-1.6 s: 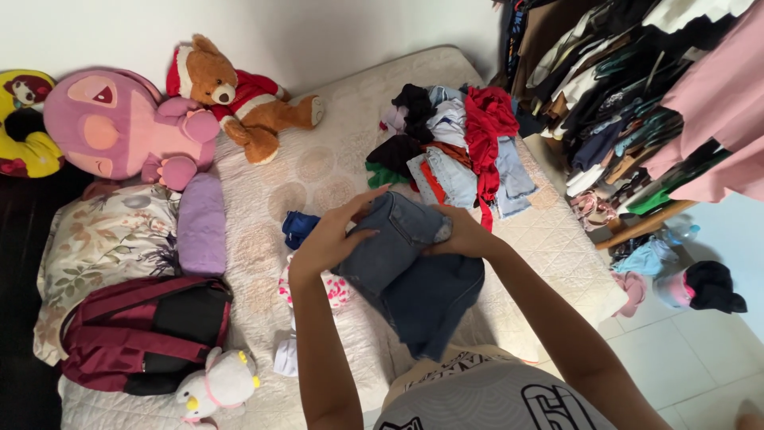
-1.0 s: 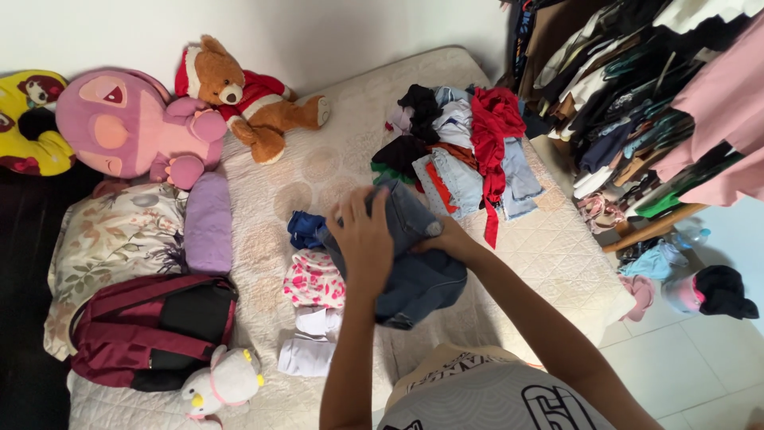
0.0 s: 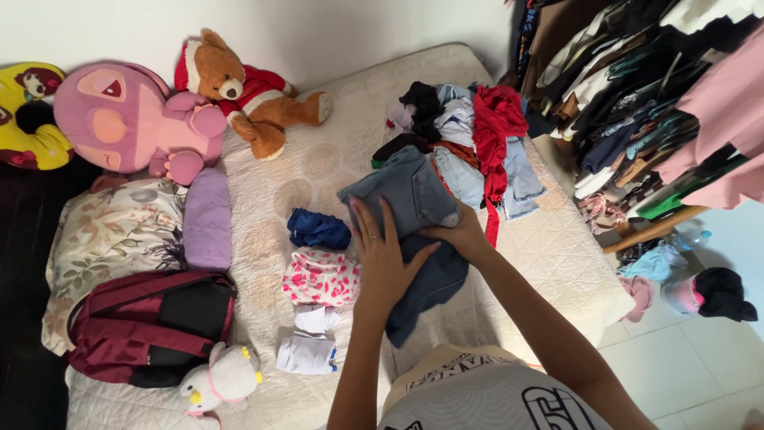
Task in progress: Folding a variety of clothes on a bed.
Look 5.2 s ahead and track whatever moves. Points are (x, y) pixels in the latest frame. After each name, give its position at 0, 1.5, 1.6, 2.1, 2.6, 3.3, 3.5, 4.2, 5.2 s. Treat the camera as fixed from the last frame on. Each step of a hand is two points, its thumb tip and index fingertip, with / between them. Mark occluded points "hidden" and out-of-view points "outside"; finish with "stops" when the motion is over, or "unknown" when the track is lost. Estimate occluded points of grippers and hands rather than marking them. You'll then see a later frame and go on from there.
blue denim shorts: (412, 233) (427, 191) (427, 192) (431, 196) (437, 198) (412, 215) (404, 214) (404, 256) (386, 254)
left hand: (436, 247)/(374, 197) (452, 240)/(390, 192) (444, 238)/(388, 192) (421, 238)/(395, 195) (407, 240)/(413, 201) (394, 238)/(400, 200) (381, 235)/(388, 202) (412, 274)/(403, 217) (400, 282)/(385, 265)
right hand: (424, 234)/(424, 208) (449, 196)/(438, 189) (450, 197)/(442, 187) (455, 184)/(488, 137) (514, 135)/(513, 151) (438, 256)/(393, 194) (443, 230)/(416, 160) (437, 263)/(434, 235) (448, 219)/(445, 201)

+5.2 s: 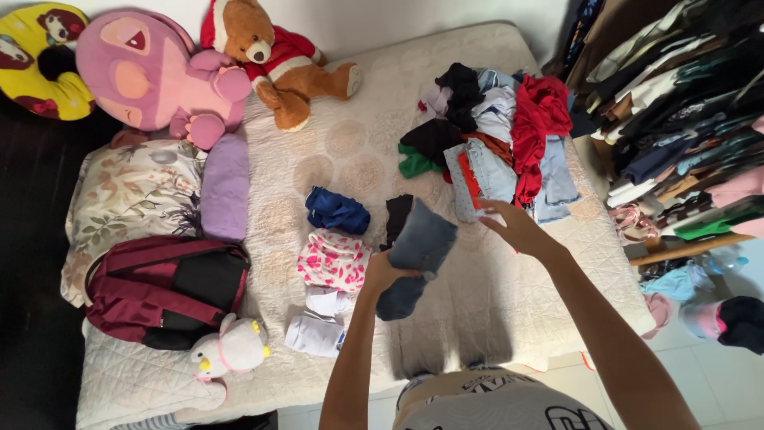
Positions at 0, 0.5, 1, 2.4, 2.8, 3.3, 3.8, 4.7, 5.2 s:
blue denim shorts: (414, 257) (382, 266) (389, 273) (406, 273) stops
small black folded garment: (398, 215) (398, 215) (398, 215) (423, 208) (421, 199) (416, 202) (409, 208) (404, 212) (404, 212)
stack of folded light blue and orange clothes: (480, 179) (480, 179) (480, 179) (480, 179) (480, 179) (480, 179) (485, 148) (486, 143) (489, 158)
left hand: (417, 276)/(403, 257) (390, 277)/(378, 274) (396, 285)/(388, 283) (432, 251)/(411, 233) (421, 226)/(410, 218) (422, 221)/(412, 213) (402, 227)/(389, 222) (441, 237)/(437, 227) (428, 252)/(426, 242)
right hand: (479, 220)/(478, 199) (493, 217)/(488, 212) (474, 230)/(468, 230) (440, 225)/(456, 224) (426, 209)/(423, 212) (425, 203)/(417, 210) (507, 179)/(535, 161) (464, 192)/(501, 157) (484, 192)/(506, 158)

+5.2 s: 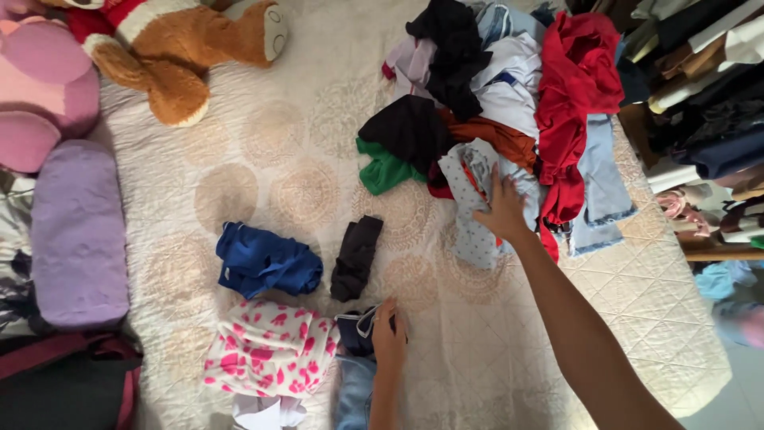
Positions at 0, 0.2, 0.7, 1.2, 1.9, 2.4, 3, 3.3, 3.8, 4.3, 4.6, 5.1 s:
stack of folded light blue and orange clothes: (487, 201) (487, 211) (505, 217) (602, 364) (623, 374) stops
rust-orange shorts: (494, 137) (494, 137) (494, 137) (494, 137) (494, 137) (479, 162) outside hidden hidden hidden hidden hidden
left hand: (397, 314)/(393, 300) (398, 330)/(397, 313) (396, 343)/(396, 329) (393, 348)/(394, 332) (401, 353)/(401, 334) (409, 295)/(406, 273) (429, 283)/(426, 279) (435, 247)/(417, 236) (464, 211)/(403, 159) (433, 323)/(330, 299) unknown
right hand: (470, 215)/(499, 166) (445, 227)/(495, 178) (488, 223)/(494, 180) (597, 382)/(569, 349) (505, 247)/(496, 228) (447, 193)/(464, 185) (503, 255)/(501, 254) (626, 212)/(627, 193) outside unknown

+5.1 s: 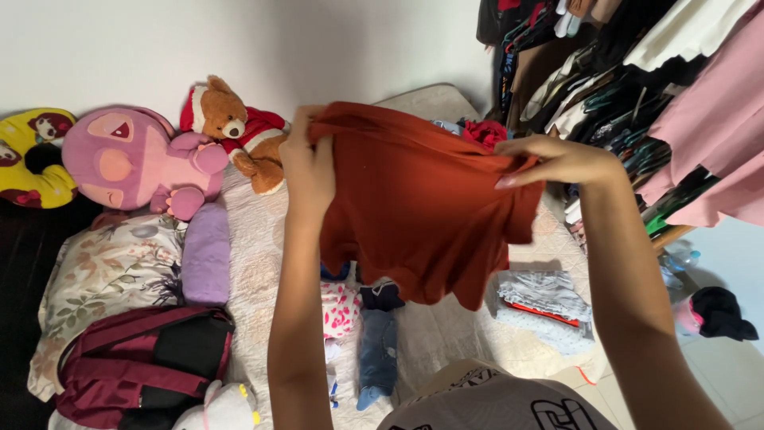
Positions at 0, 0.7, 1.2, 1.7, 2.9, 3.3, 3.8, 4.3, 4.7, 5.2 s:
rust-orange shorts: (420, 203) (444, 197) (446, 176) (429, 201) (442, 242) (440, 257) (450, 264) (453, 251) (435, 258) (456, 280)
left hand: (325, 130)/(329, 112) (404, 197)/(412, 178) (345, 136)/(389, 143) (323, 184)/(327, 186) (398, 216)/(390, 222) (445, 255)/(422, 219) (402, 262)/(409, 228) (406, 238)/(402, 218) (389, 226)/(395, 212) (396, 248)/(411, 247)
right hand: (506, 187)/(514, 179) (516, 128)/(473, 128) (506, 129)/(486, 128) (518, 149)/(538, 143) (481, 207)/(490, 187) (483, 219)/(461, 197) (474, 238)/(474, 224) (492, 207)/(490, 199) (474, 242)/(466, 226) (495, 243)/(476, 234)

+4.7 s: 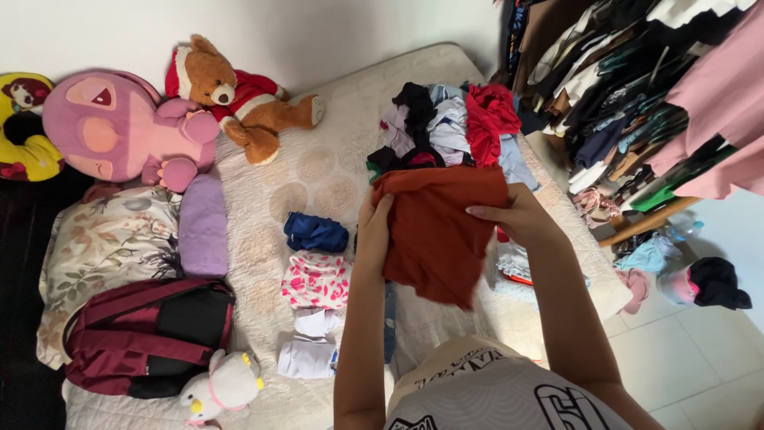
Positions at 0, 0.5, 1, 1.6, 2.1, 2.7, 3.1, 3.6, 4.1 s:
rust-orange shorts: (437, 229) (460, 253) (443, 227) (445, 219) (444, 214) (437, 215) (431, 221) (446, 217) (439, 192)
left hand: (389, 195)/(395, 180) (395, 219)/(412, 218) (392, 236)/(415, 224) (417, 221)/(403, 181) (353, 184)/(403, 174) (405, 213)/(395, 194) (398, 209)/(390, 205) (384, 192)/(371, 160) (402, 207)/(410, 178)
right hand: (477, 213)/(470, 196) (501, 215)/(481, 205) (486, 228)/(482, 201) (494, 201)/(487, 191) (489, 194)/(471, 196) (493, 202)/(474, 188) (481, 224)/(457, 171) (483, 202)/(486, 185) (495, 202)/(468, 198)

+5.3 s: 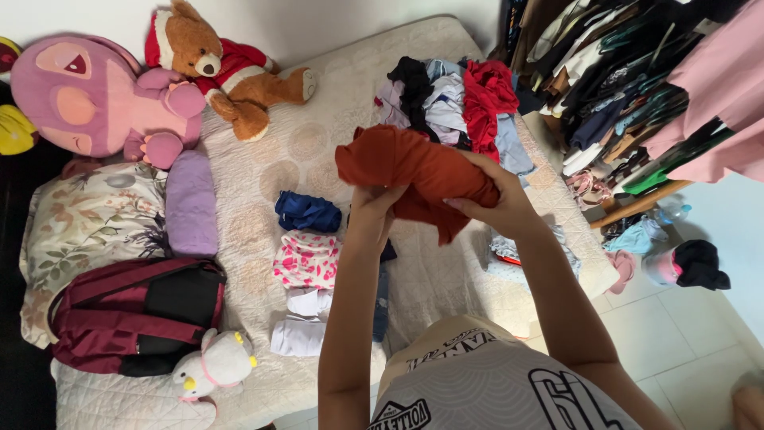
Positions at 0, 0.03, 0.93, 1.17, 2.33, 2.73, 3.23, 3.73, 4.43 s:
rust-orange shorts: (420, 174) (420, 172) (406, 171) (399, 170) (394, 183) (394, 184) (394, 185) (386, 197) (400, 237)
left hand: (401, 185)/(389, 154) (401, 183)/(390, 154) (391, 173)/(392, 154) (389, 177)/(384, 155) (397, 193)/(390, 158) (397, 194)/(392, 161) (383, 181)/(383, 160) (384, 192)/(378, 181) (389, 213)/(384, 214)
right hand: (453, 207)/(453, 158) (453, 205)/(454, 157) (436, 209)/(424, 190) (429, 210)/(432, 175) (433, 214)/(429, 185) (434, 215)/(431, 187) (435, 211)/(429, 173) (428, 197)/(417, 191) (415, 229)/(418, 229)

